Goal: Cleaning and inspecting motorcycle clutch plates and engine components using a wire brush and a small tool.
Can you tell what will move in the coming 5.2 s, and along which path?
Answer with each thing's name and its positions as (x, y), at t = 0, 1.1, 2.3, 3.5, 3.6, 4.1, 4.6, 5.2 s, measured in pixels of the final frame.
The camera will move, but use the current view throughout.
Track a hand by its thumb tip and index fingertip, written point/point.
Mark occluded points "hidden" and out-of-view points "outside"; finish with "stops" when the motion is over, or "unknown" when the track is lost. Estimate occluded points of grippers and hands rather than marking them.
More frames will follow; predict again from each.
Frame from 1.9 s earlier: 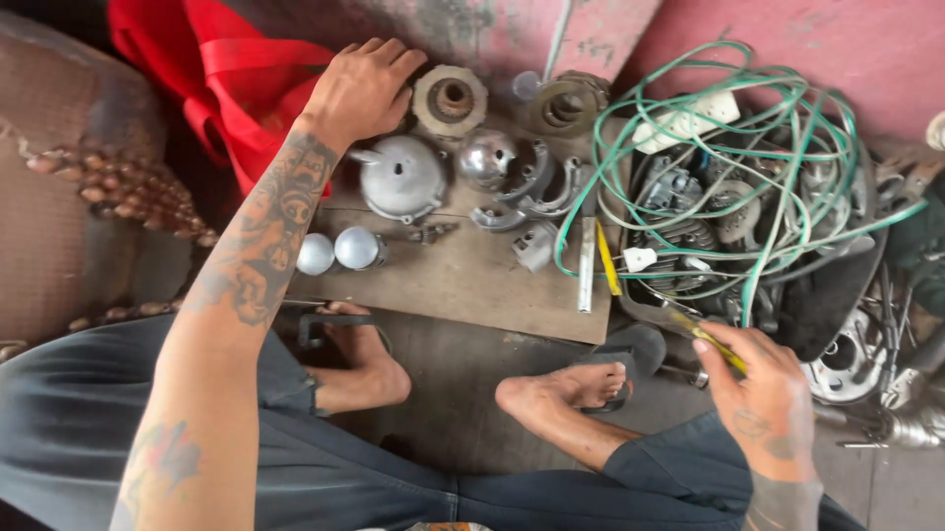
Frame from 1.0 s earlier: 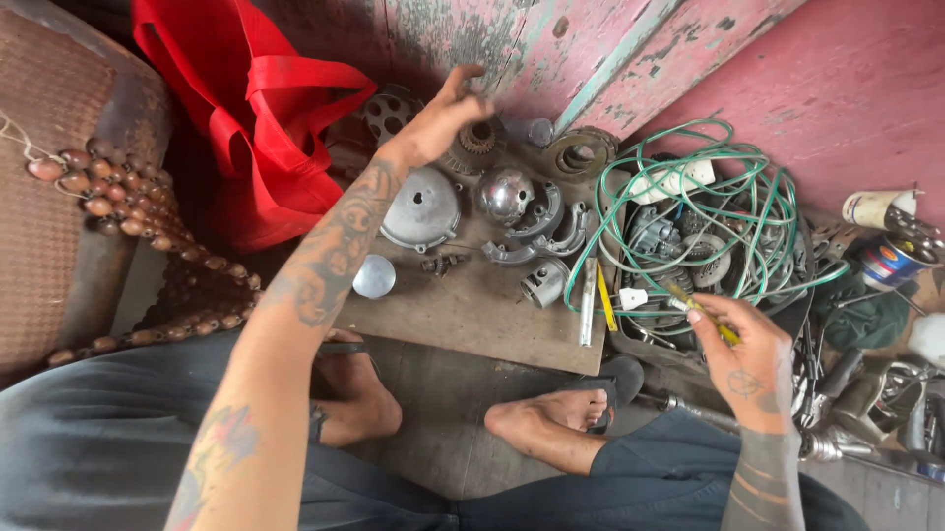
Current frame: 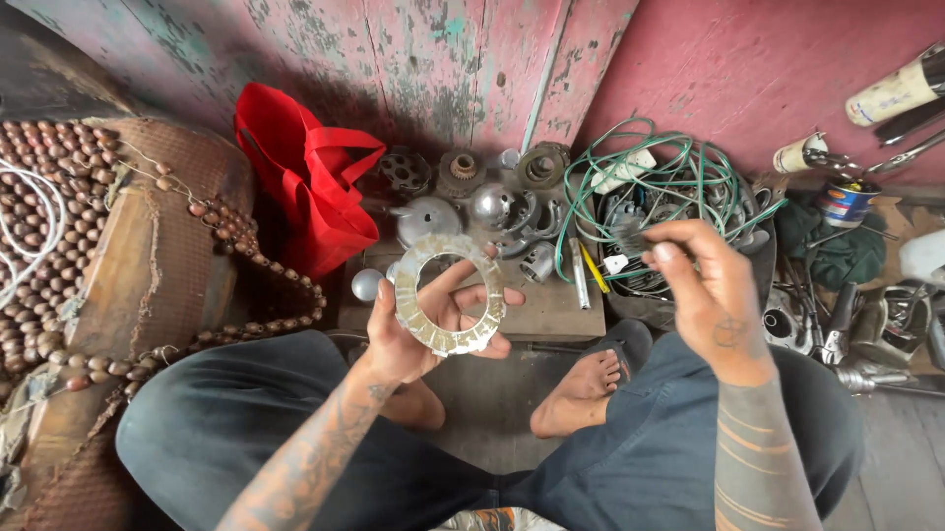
yellow-handled wire brush: (641, 242) (463, 264) (468, 246) (489, 241) (503, 229) (479, 248) (493, 243) (490, 270)
light-colored clutch plate ring: (449, 294) (469, 287) (472, 289) (476, 298) (472, 294) (459, 295) (463, 296) (470, 302)
left hand: (377, 290)/(490, 255) (459, 304)/(470, 253) (460, 319)/(473, 261) (459, 319)/(489, 275) (453, 312)/(487, 271) (427, 289)/(502, 283) (431, 287)/(501, 270) (444, 298)/(496, 287)
right hand: (661, 245)/(645, 235) (469, 255)/(471, 270) (471, 238)/(471, 253) (461, 250)/(469, 262) (470, 240)/(480, 243) (451, 260)/(463, 262) (461, 252)/(476, 258) (466, 270)/(477, 273)

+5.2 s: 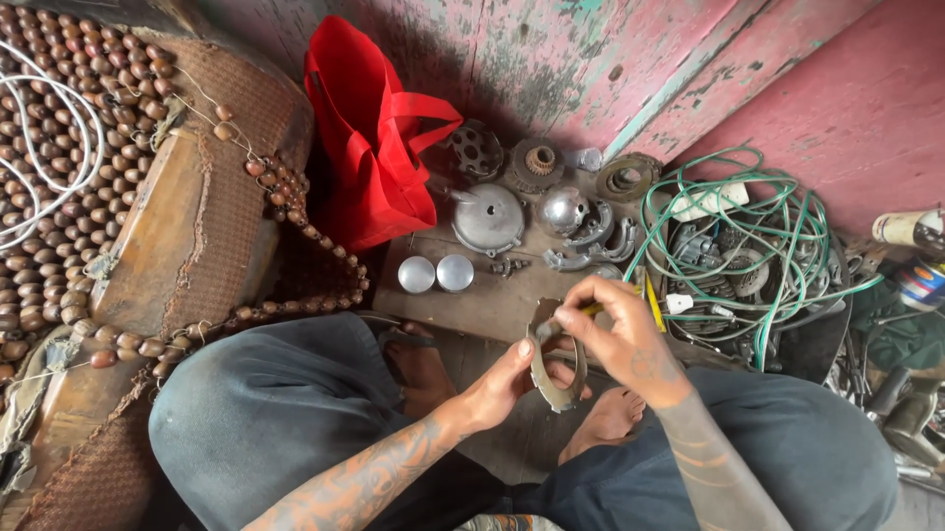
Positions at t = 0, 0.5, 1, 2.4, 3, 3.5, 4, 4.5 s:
yellow-handled wire brush: (579, 316) (708, 306) (791, 365) (774, 364) (783, 367) (764, 341) (771, 342) (759, 348)
light-colored clutch plate ring: (557, 355) (550, 362) (592, 262) (631, 187) stops
steel clutch drum with round holes: (472, 150) (472, 150) (472, 150) (472, 150) (476, 139) (458, 146) (468, 139) (584, 239)
left hand: (525, 341)/(573, 328) (560, 406)/(547, 322) (587, 252)/(585, 263) (619, 180)/(616, 169) (506, 149)/(500, 140) (461, 178)/(462, 171) (468, 127)/(477, 125) (547, 189)/(538, 187)
right hand: (552, 309)/(561, 313) (723, 295)/(701, 283) (808, 356)/(786, 339) (794, 355)/(767, 348) (804, 359)/(780, 348) (781, 331)/(762, 325) (789, 332)/(772, 324) (776, 338)/(749, 330)

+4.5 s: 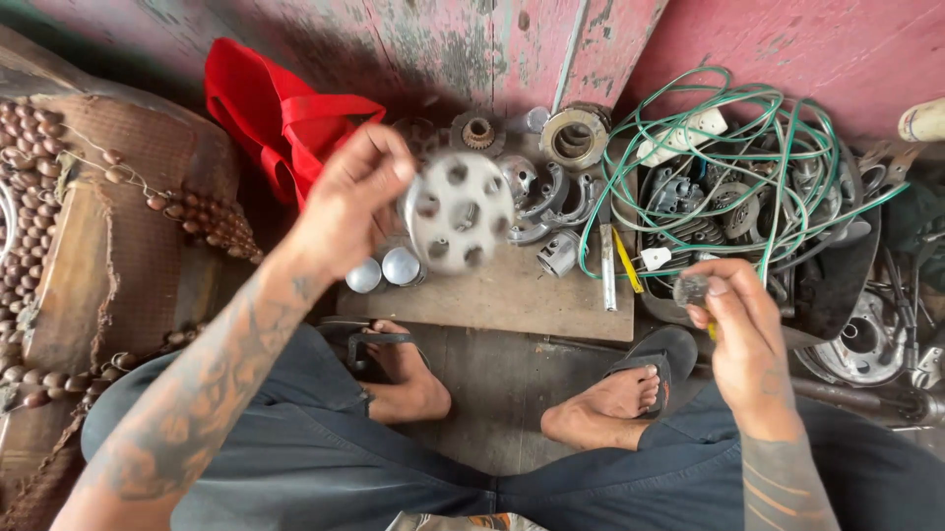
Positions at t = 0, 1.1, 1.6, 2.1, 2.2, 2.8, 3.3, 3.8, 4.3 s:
yellow-handled wire brush: (697, 298) (500, 406) (390, 406) (425, 369) (459, 324) (519, 307) (771, 286) (828, 302) (810, 285)
steel clutch drum with round holes: (458, 212) (490, 345) (406, 309) (441, 290) (422, 304) (397, 302) (486, 332) (502, 291) (500, 292)
left hand: (409, 167)/(400, 167) (503, 359)/(504, 350) (423, 359)/(414, 303) (368, 365)/(386, 225) (382, 337)/(406, 229) (325, 259)/(423, 224) (510, 367)/(502, 300) (528, 322)/(531, 260) (492, 138)/(484, 107)
right hand: (712, 284)/(686, 279) (508, 322)/(501, 329) (455, 268)/(416, 271) (470, 257)/(448, 258) (457, 276)/(461, 279) (487, 307)/(461, 267) (782, 276)/(741, 215) (853, 308)/(798, 234) (827, 287)/(783, 232)

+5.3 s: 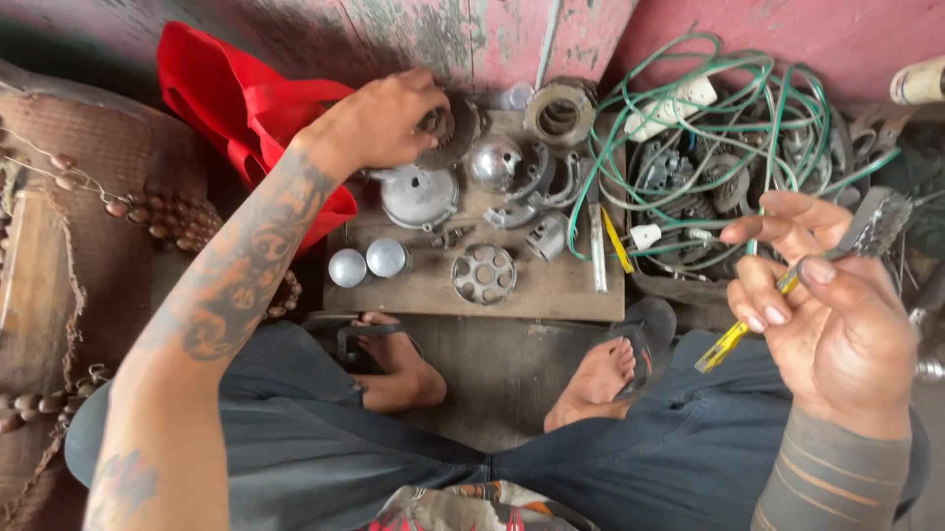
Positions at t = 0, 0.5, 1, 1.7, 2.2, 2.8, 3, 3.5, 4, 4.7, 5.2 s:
yellow-handled wire brush: (797, 276) (753, 316) (734, 320) (748, 311) (745, 308) (753, 320) (757, 324) (774, 333) (768, 328) (752, 319) (746, 315)
steel clutch drum with round holes: (483, 274) (483, 274) (483, 274) (483, 274) (483, 274) (483, 274) (483, 274) (486, 290) (479, 311) (457, 343) (420, 388)
clutch hub with center gear: (440, 127) (459, 284) (485, 272) (487, 277) (485, 280) (485, 280) (485, 280) (485, 292) (468, 310) (433, 338) (415, 394)
dark clutch friction plate ring: (444, 130) (461, 286) (487, 273) (488, 278) (486, 280) (486, 280) (486, 280) (486, 292) hidden hidden (422, 383)
left hand: (428, 140)/(445, 106) (444, 299)/(466, 270) (466, 271)/(478, 272) (467, 281)/(483, 288) (476, 328)/(509, 258) (488, 307)/(489, 252) (482, 324)/(496, 249) (481, 332)/(485, 260) (444, 344)/(493, 280) (427, 387)/(464, 299) (450, 456)/(436, 353)
right hand: (812, 270)/(764, 205) (731, 302)/(702, 251) (706, 296)/(689, 258) (716, 302)/(694, 251) (716, 293)/(693, 249) (720, 301)/(702, 255) (726, 305)/(708, 255) (741, 323)/(719, 264) (741, 315)/(720, 257) (730, 300)/(708, 249) (725, 297)/(703, 246)

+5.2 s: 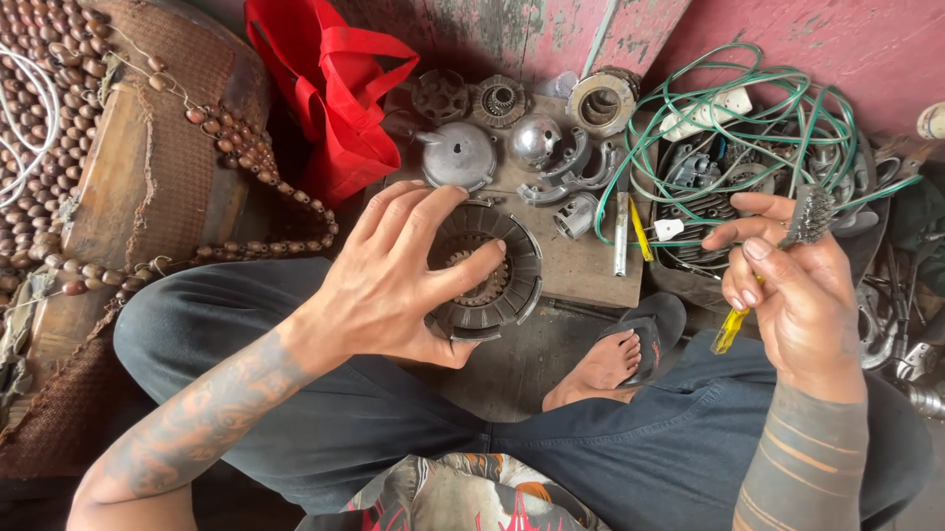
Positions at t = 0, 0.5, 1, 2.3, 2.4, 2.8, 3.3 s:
yellow-handled wire brush: (771, 265) (762, 265) (768, 268) (790, 269) (786, 267) (771, 260) (677, 290)
steel clutch drum with round holes: (475, 274) (462, 273) (489, 284) (519, 247) (521, 249) (535, 243) (535, 243)
clutch hub with center gear: (475, 271) (465, 280) (493, 293) (519, 249) (521, 250) (534, 243) (534, 243)
dark clutch friction plate ring: (477, 273) hidden hidden (518, 248) (519, 250) (526, 242) (573, 264)
left hand: (491, 343)/(493, 248) (382, 236)/(497, 228) (413, 250)/(523, 245) (520, 285)/(518, 238) (521, 287)/(520, 239) (530, 258)/(534, 261) (568, 288)/(584, 324)
right hand: (754, 245)/(737, 204) (745, 242)/(729, 203) (753, 245)/(735, 205) (764, 262)/(747, 215) (757, 261)/(742, 214) (742, 250)/(727, 208) (625, 302)/(629, 251)

